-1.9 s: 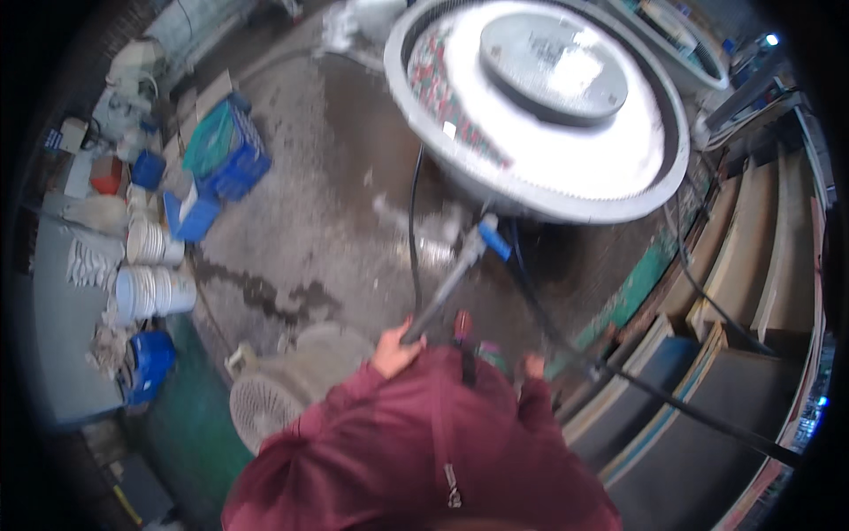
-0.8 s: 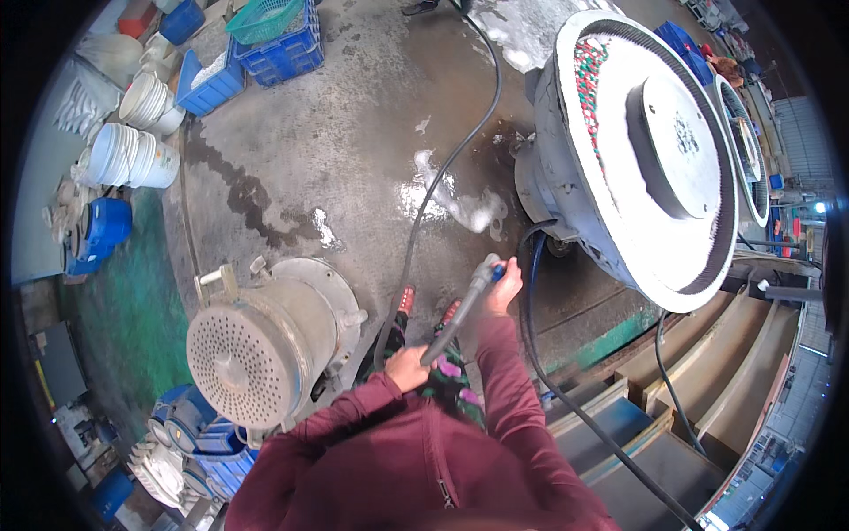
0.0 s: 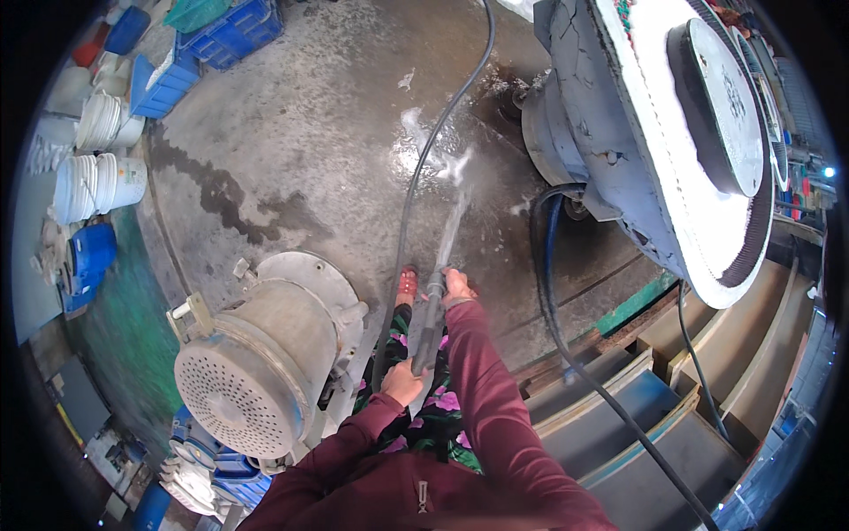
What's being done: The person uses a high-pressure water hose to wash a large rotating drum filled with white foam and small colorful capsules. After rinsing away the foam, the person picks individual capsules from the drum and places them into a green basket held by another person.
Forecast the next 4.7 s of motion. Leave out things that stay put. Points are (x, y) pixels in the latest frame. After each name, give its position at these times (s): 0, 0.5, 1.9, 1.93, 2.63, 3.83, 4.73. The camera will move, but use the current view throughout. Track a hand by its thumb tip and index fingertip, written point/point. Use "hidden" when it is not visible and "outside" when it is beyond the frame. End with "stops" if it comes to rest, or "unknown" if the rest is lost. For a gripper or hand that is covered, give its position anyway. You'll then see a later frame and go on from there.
water hose with grey nozzle and blue valve: (430, 321) (426, 297) (463, 320) (463, 322) (534, 337) (483, 33) (447, 89)
left hand: (420, 375)/(423, 367) (437, 368)/(433, 362) (454, 387)/(454, 380) (452, 396)/(452, 384) (522, 414)/(527, 391) (487, 132)/(490, 98) (450, 148)/(451, 133)
right hand: (442, 268)/(441, 270) (429, 244)/(430, 242) (490, 249)/(484, 251) (491, 255)/(485, 256) (553, 280)/(550, 278) (493, 3)/(494, 10) (466, 56)/(485, 70)

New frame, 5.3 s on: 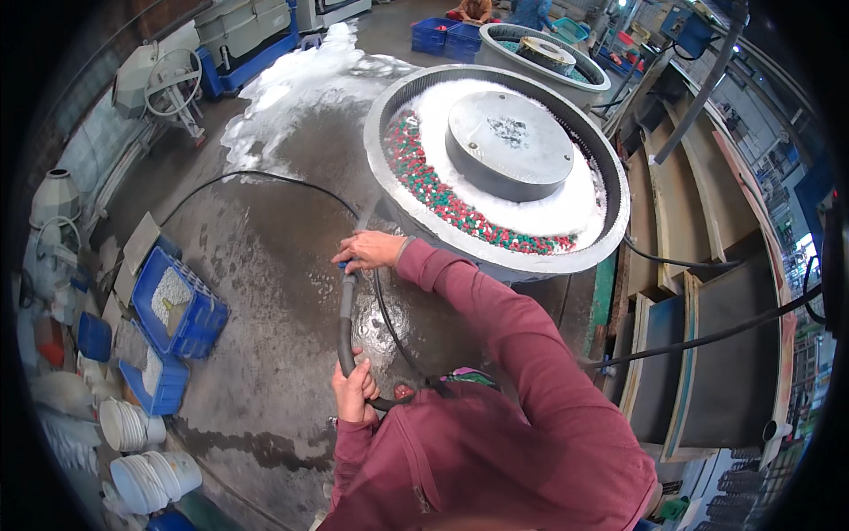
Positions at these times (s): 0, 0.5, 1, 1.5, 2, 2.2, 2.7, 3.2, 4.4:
water hose with grey nozzle and blue valve: (348, 305) (365, 316) (438, 298) (454, 280) (341, 348) (350, 320) (359, 323) (340, 269) (346, 250)
left hand: (365, 360)/(360, 351) (400, 374)/(387, 364) (468, 367)/(454, 351) (475, 352)/(463, 338) (385, 374)/(375, 374) (399, 366)/(389, 364) (411, 375)/(403, 372) (368, 334)/(363, 329) (392, 301)/(383, 297)
right hand: (348, 274)/(335, 262) (349, 282)/(350, 271) (421, 234)/(423, 222) (472, 268)/(470, 241) (548, 295)/(553, 272) (553, 285)/(557, 261) (521, 288)/(513, 268) (517, 251)/(519, 244) (499, 210)/(490, 213)

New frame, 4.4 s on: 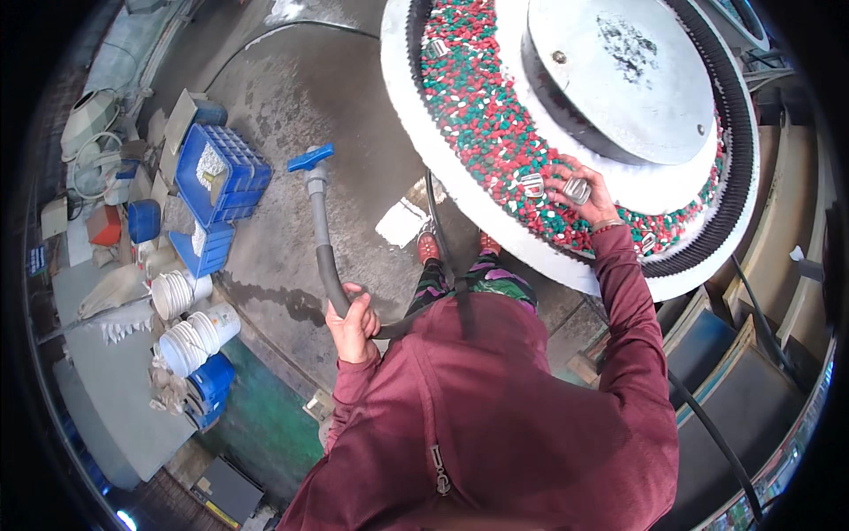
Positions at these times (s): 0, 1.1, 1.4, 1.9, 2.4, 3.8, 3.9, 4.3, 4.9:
water hose with grey nozzle and blue valve: (320, 220) (352, 196) (351, 194) (334, 213) (345, 205) (308, 175) (312, 174) (322, 175) (296, 172)
handful of silver metal buckles: (576, 191) (659, 235) (628, 210) (606, 216) (555, 188) (507, 154) (531, 157) (507, 116) (502, 129)
left hand: (365, 295)/(357, 287) (389, 283)/(381, 271) (391, 283)/(381, 270) (385, 293)/(374, 282) (392, 286)/(384, 275) (342, 255)/(336, 244) (348, 256)/(342, 246) (355, 263)/(349, 252) (331, 250)/(326, 239)
right hand: (572, 168)/(559, 163) (656, 237)/(658, 236) (626, 214)/(625, 202) (601, 219)/(606, 217) (550, 199)/(553, 194) (507, 156)/(508, 149) (522, 160)/(526, 154) (498, 97)/(496, 92) (498, 142)/(500, 128)

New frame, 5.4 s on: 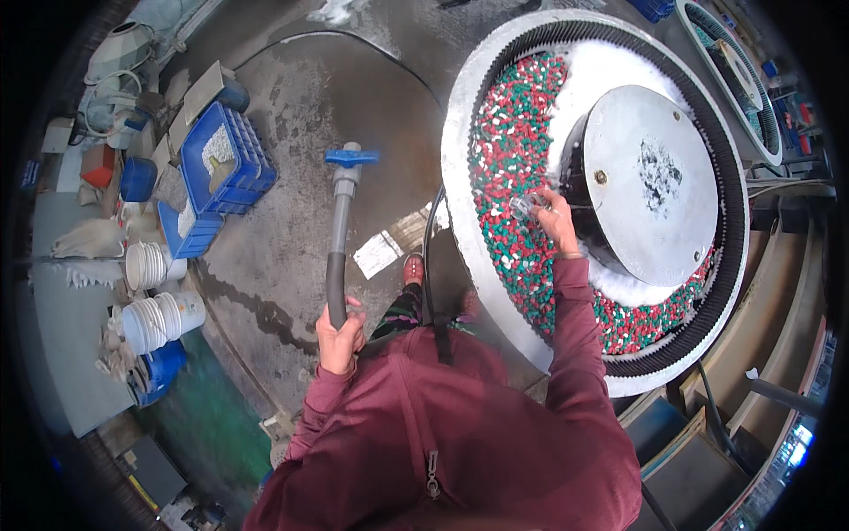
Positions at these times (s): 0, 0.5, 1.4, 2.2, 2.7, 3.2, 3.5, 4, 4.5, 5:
water hose with grey nozzle and blue valve: (340, 223) (324, 225) (336, 234) (356, 255) (332, 252) (342, 246) (341, 256) (365, 243) (369, 245) (362, 241)
handful of silver metal buckles: (531, 206) (560, 211) (533, 219) (410, 101) (349, 199) stops
handful of silver metal buckles: hidden hidden hidden hidden hidden hidden hidden hidden (537, 191) (535, 213)
left hand: (361, 315)/(356, 302) (347, 316)/(342, 303) (358, 327)/(353, 314) (365, 342)/(363, 336) (344, 333)/(342, 327) (357, 335)/(354, 329) (360, 342)/(357, 336) (375, 332)/(371, 325) (375, 330)/(371, 323) (369, 327)/(365, 320)
right hand: (535, 209)/(534, 200) (571, 192)/(557, 188) (541, 222)/(540, 218) (402, 88)/(394, 95) (431, 126)/(441, 99) (522, 180)/(526, 181) (523, 174)/(535, 167) (496, 187)/(499, 179) (527, 192)/(530, 192) (529, 209)/(537, 207)

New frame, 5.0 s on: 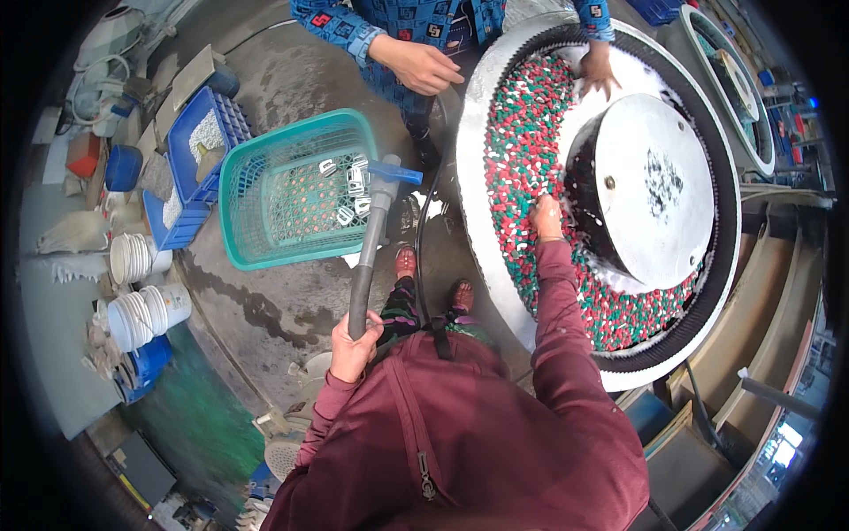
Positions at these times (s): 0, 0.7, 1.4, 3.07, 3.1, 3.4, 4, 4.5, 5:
water hose with grey nozzle and blue valve: (371, 238) (376, 244) (384, 243) (389, 248) (388, 249) (403, 252) (406, 279) (389, 283) (384, 278)
handful of silver metal buckles: (536, 210) (517, 202) (502, 170) (571, 322) (580, 320) (577, 274) (594, 287) hidden hidden
left hand: (380, 327)/(376, 320) (386, 336)/(383, 329) (398, 318)/(394, 310) (400, 332)/(396, 322) (399, 334)/(396, 325) (411, 337)/(407, 328) (417, 360)/(415, 352) (398, 360)/(396, 353) (400, 359)/(397, 352)
right hand: (530, 206)/(538, 204) (509, 206)/(513, 199) (502, 171)/(500, 165) (566, 331)/(562, 311) (576, 330)/(572, 310) (566, 275)/(577, 271) (588, 288)/(592, 280) (545, 283)/(562, 278) (571, 273)/(567, 253)

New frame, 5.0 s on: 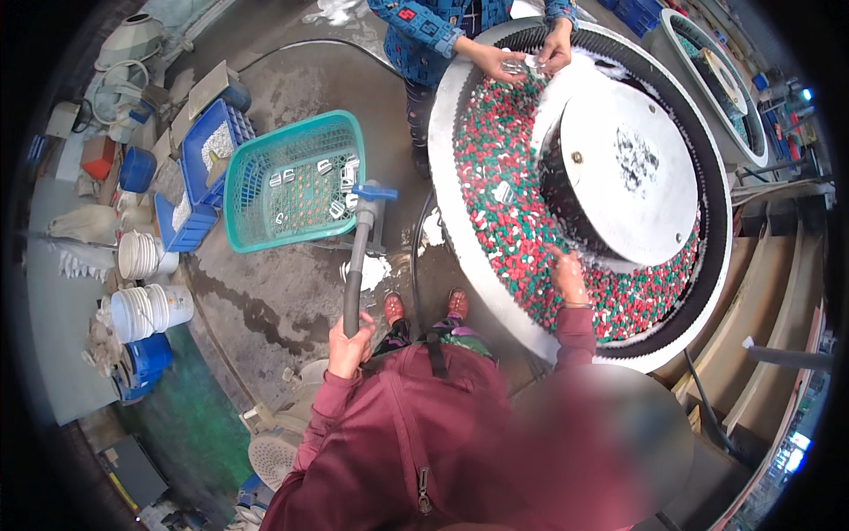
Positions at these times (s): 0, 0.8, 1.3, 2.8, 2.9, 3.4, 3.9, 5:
water hose with grey nozzle and blue valve: (359, 247) (370, 252) (374, 242) (385, 243) (382, 255) (381, 247) (387, 248) (375, 259)
handful of silver metal buckles: hidden (559, 232) (484, 176) (429, 166) (349, 167) (295, 183) stops
left hand: (371, 329)/(368, 321) (377, 330)/(374, 322) (374, 310)/(372, 302) (383, 303)/(382, 297) (382, 304)/(381, 298) (372, 310)/(371, 304) (382, 315)/(380, 310) (377, 326)/(375, 320)
right hand: (553, 261)/(548, 240) (557, 230)/(547, 229) (464, 182)/(459, 186) (429, 161)/(425, 159) (356, 147)/(372, 141) (575, 308)/(584, 297) (570, 311)/(584, 308) (475, 181)/(495, 175)

